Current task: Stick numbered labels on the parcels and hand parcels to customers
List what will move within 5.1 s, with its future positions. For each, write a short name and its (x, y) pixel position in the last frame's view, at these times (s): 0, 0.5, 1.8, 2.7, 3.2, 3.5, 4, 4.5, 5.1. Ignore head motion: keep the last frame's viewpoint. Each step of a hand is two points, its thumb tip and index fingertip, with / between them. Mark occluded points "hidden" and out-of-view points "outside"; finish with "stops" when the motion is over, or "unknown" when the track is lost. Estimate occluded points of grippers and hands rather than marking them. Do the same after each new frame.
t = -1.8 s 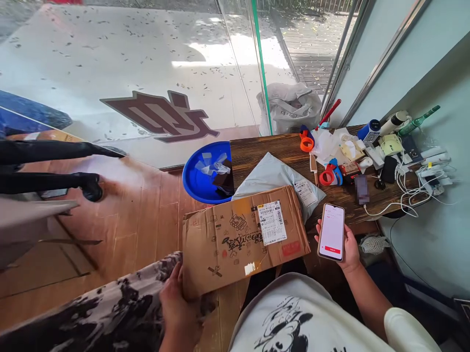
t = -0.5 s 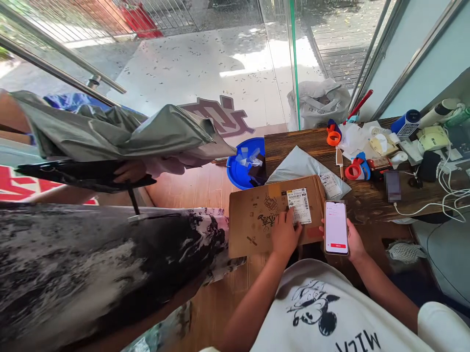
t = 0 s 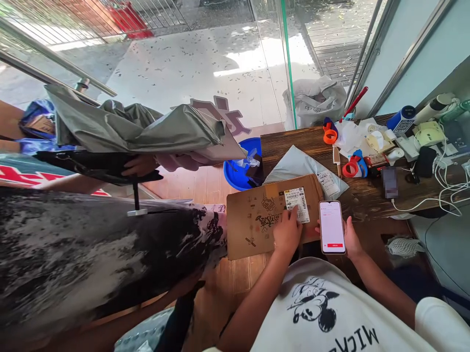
left hand: (294, 223)/(295, 208) (294, 223)/(296, 208) (293, 224)/(296, 207) (297, 222)/(295, 201) (297, 221)/(296, 200) (307, 214)/(304, 204) (318, 207)/(319, 220) (333, 216)/(324, 211) unknown
right hand: (346, 215)/(326, 213) (345, 215)/(324, 213) (342, 216)/(321, 218) (342, 214)/(322, 218) (338, 244)/(334, 209) (340, 246)/(336, 210) (343, 222)/(326, 220) (344, 223)/(326, 216) (349, 224)/(329, 220)

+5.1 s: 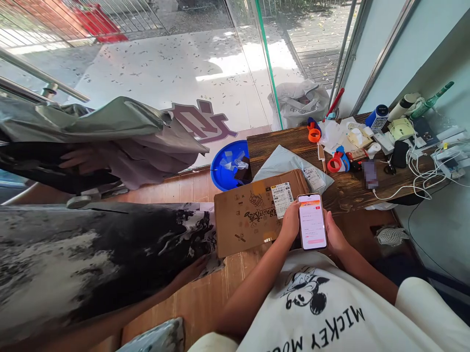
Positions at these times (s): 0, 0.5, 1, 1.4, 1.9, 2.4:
smartphone with lit screen: (312, 222) (312, 222) (311, 223) (311, 222) (310, 221) (341, 204)
right hand: (328, 210)/(311, 210) (327, 210)/(310, 210) (325, 213)/(310, 210) (327, 210)/(310, 210) (325, 209)/(308, 210) (354, 197)/(338, 195)

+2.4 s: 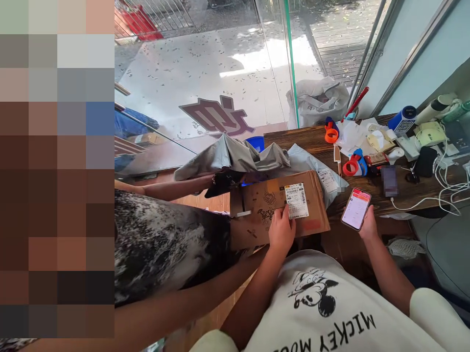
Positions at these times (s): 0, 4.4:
brown cardboard box: (279, 209) (247, 206)
left hand: (291, 219)/(288, 206) (232, 223)/(232, 219)
right hand: (371, 204)/(354, 200) (324, 194)/(326, 183)

